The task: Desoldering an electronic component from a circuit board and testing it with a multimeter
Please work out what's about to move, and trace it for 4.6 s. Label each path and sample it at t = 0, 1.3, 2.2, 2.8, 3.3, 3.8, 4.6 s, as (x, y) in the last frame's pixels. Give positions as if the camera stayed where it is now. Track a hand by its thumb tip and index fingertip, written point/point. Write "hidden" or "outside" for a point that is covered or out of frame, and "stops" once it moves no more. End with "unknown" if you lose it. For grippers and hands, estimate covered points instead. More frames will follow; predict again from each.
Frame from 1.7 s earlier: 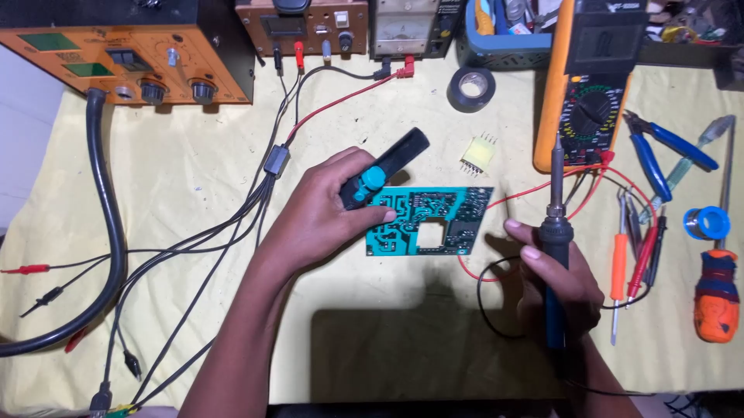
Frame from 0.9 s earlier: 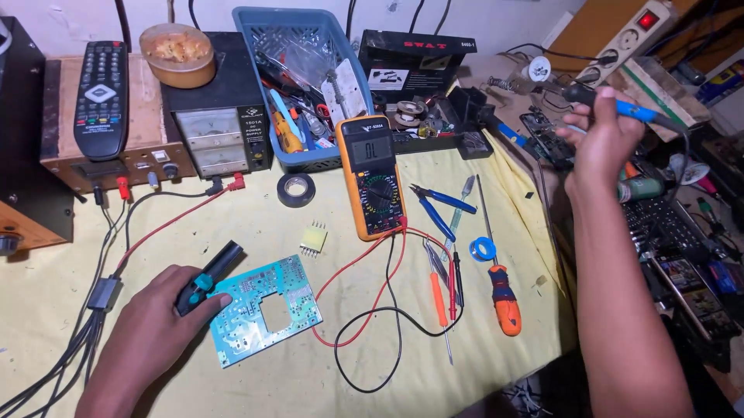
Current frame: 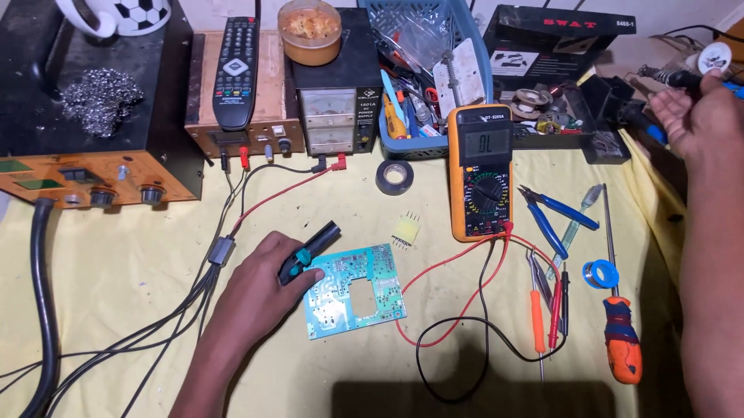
circuit board: (353, 290) (357, 294) (354, 270) (363, 285) (366, 288) (366, 290) (365, 296)
blue soldering iron: (701, 81) (671, 93) hidden hidden hidden hidden hidden
black desoldering pump: (302, 258) (283, 258) stops
small orange screwdriver: (537, 319) (540, 312) (460, 299) (457, 303) (457, 311) (456, 313) (472, 316)
transistor on metal heatsink: hidden hidden (380, 276) (392, 298) (395, 304) stops
left hand: (319, 272)/(306, 263) (360, 346)/(340, 241) (300, 283)/(380, 252) (307, 287)/(391, 268) (312, 283)/(396, 288) (309, 282)/(385, 288) (310, 298)/(388, 289)
right hand: (715, 70)/(680, 86) (539, 321)/(539, 300) (444, 299)/(445, 281) (444, 307)/(441, 293) (439, 311)/(435, 296) (437, 314)/(435, 299) (461, 319)/(458, 308)

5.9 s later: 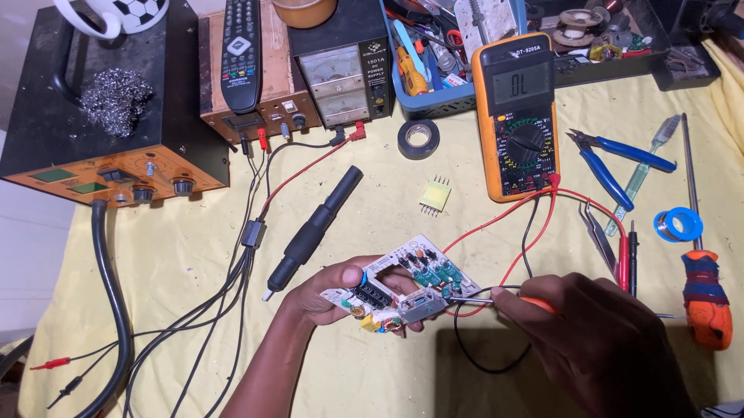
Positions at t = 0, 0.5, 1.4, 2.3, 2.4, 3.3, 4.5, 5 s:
circuit board: (401, 286) (401, 286) (396, 280) (393, 286) (393, 286) (405, 280) (392, 243) (389, 242)
small orange screwdriver: (532, 304) (528, 304) (520, 295) (514, 299) (515, 299) (552, 283) (483, 293) (476, 281)
transistor on metal heatsink: (423, 307) (423, 308) (416, 308) (412, 314) (412, 314) (427, 307) (422, 241) (414, 236)
left hand: (359, 276)/(419, 283) (361, 275)/(420, 285) (364, 253)/(420, 275) (359, 258)/(414, 285) (359, 260)/(414, 285) (368, 268)/(422, 276) (353, 237)/(422, 223) (363, 249)/(405, 222)
right hand: (521, 314)/(501, 303) (521, 311)/(498, 303) (505, 303)/(490, 292) (497, 316)/(482, 289) (498, 314)/(483, 291) (540, 298)/(531, 286) (471, 288)/(457, 284) (467, 280)/(452, 271)

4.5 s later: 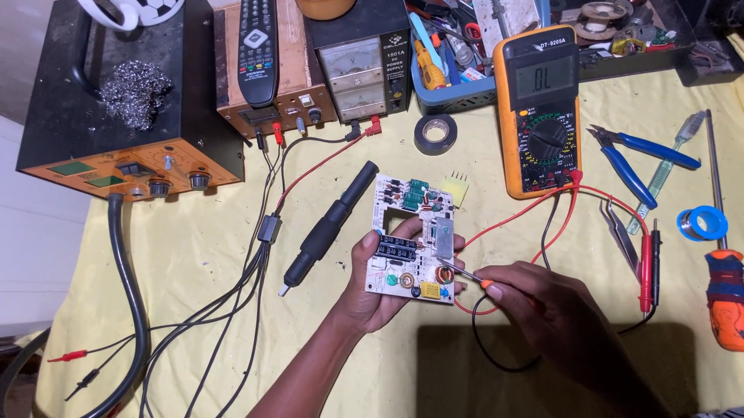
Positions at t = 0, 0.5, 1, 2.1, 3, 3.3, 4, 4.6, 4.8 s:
circuit board: (413, 240) (409, 239) (401, 236) (395, 231) (399, 235) (410, 239) (402, 233) stops
small orange screwdriver: (505, 291) (497, 279) (488, 274) (483, 269) (515, 273) (506, 274) (510, 268) (507, 278) (497, 273)
transistor on metal heatsink: (444, 238) (435, 233) (425, 228) (419, 222) (426, 225) (436, 230) (430, 225) stops
left hand: (375, 233)/(442, 220) (385, 246)/(424, 219) (373, 241)/(426, 218) (367, 235)/(415, 209) (375, 240)/(430, 208) (388, 245)/(440, 215) (375, 235)/(435, 211) (376, 241)/(439, 212) (376, 240)/(435, 208)
right hand: (493, 286)/(476, 283) (487, 279)/(472, 269) (478, 272)/(465, 260) (473, 265)/(460, 254) (500, 268)/(488, 259) (480, 268)/(475, 267) (492, 265)/(485, 259) (480, 272)/(475, 268) (477, 266)/(472, 264)

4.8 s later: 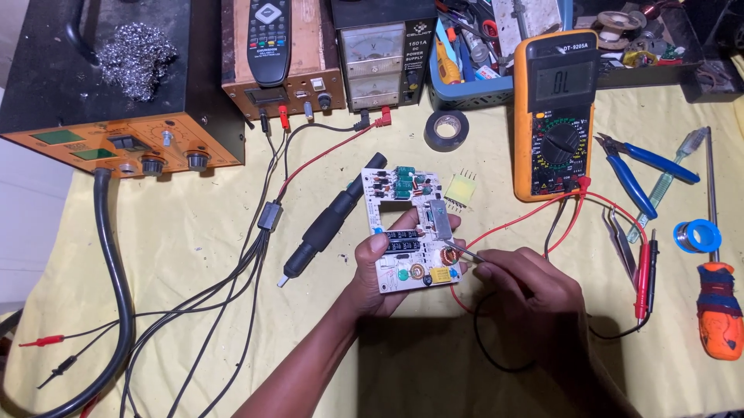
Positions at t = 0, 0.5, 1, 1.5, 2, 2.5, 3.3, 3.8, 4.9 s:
circuit board: (410, 230) (409, 232) (410, 232) (416, 231) (427, 237) (439, 264) (448, 275) (449, 276) (459, 284)
small orange screwdriver: (506, 274) (508, 276) (504, 272) (509, 270) (502, 298) (504, 308) (572, 305) (576, 314) (576, 319)
transistor on metal heatsink: (441, 219) (438, 221) (439, 222) (445, 221) (448, 243) (435, 272) (449, 282) (451, 282) (464, 291)
left hand: (387, 235)/(444, 205) (386, 238)/(442, 207) (385, 236)/(437, 206) (406, 237)/(434, 198) (412, 254)/(421, 209) (437, 290)/(401, 186) (452, 298)/(414, 253) (453, 298)/(416, 253) (459, 303)/(425, 264)
right hand: (485, 266)/(479, 264) (482, 269)/(477, 267) (482, 265)/(478, 263) (487, 266)/(483, 263) (467, 295)/(467, 297) (497, 302)/(472, 298) (535, 300)/(532, 294) (537, 307)/(530, 295) (536, 309)/(527, 302)

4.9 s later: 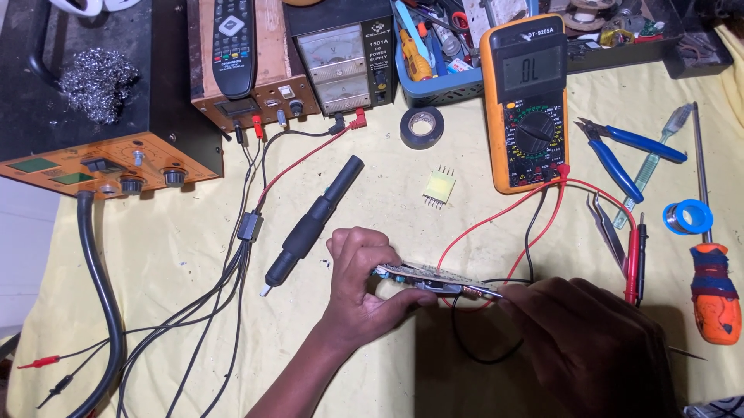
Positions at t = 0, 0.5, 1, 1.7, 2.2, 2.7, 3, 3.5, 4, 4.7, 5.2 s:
circuit board: (432, 281) (434, 282) (434, 282) (429, 278) (424, 266) (415, 243) (423, 239) (432, 231) stops
small orange screwdriver: (550, 310) (551, 307) (552, 307) (550, 296) (515, 280) (505, 266) (507, 256) (523, 239) (528, 241) stops
transistor on metal heatsink: (438, 288) (440, 289) (440, 289) (434, 285) (424, 275) (391, 243) (388, 250) (384, 262) (390, 273) (383, 280) (383, 281)
left hand: (432, 301)/(399, 263) (436, 301)/(401, 266) (437, 301)/(402, 266) (430, 298)/(397, 263) (416, 274)/(386, 245) (401, 236)/(362, 210) (410, 233)/(405, 226) (396, 266)/(386, 263) (383, 286)/(378, 270) (379, 290)/(381, 274) (383, 294)/(375, 269)
right hand: (510, 302)/(501, 295) (524, 309)/(502, 297) (544, 313)/(503, 293) (501, 301)/(502, 283) (476, 280)/(476, 273) (471, 258)/(469, 268) (476, 246)/(469, 246) (494, 228)/(484, 224) (500, 230)/(490, 230) (501, 229)/(492, 225) (504, 233)/(496, 229)

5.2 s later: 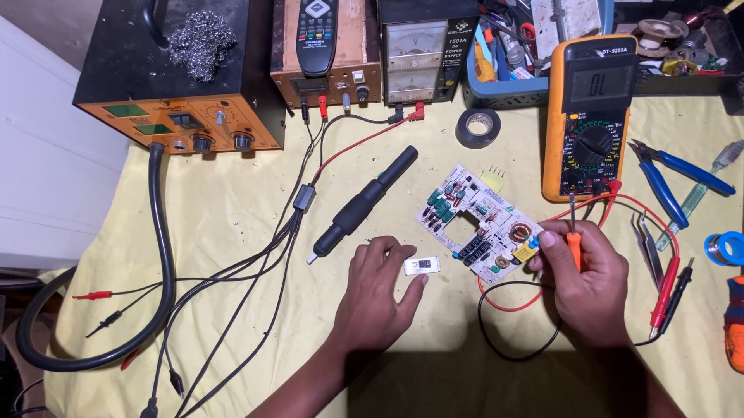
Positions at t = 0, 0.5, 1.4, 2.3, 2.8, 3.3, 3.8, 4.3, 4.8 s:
circuit board: (479, 224) (480, 226) (491, 224) (490, 225) (490, 225) (490, 225) (490, 225) (490, 225) (496, 229)
small orange screwdriver: (574, 251) (574, 253) (589, 247) (587, 249) (588, 250) (588, 250) (587, 251) (584, 252) (598, 249)
transistor on metal heatsink: (422, 266) (417, 261) (396, 249) stops
left hand: (421, 278)/(416, 254) (415, 278)/(407, 261) (398, 275)/(385, 263) (411, 280)/(385, 269) (408, 278)/(382, 273) (406, 278)/(383, 277) (408, 276)/(387, 277) (405, 267)/(394, 261) (406, 265)/(389, 259)
right hand: (548, 236)/(538, 232) (548, 237)/(539, 233) (561, 233)/(550, 233) (558, 235)/(551, 236) (557, 237)/(551, 236) (558, 236)/(551, 236) (558, 237)/(551, 236) (557, 238)/(547, 239) (566, 239)/(555, 236)

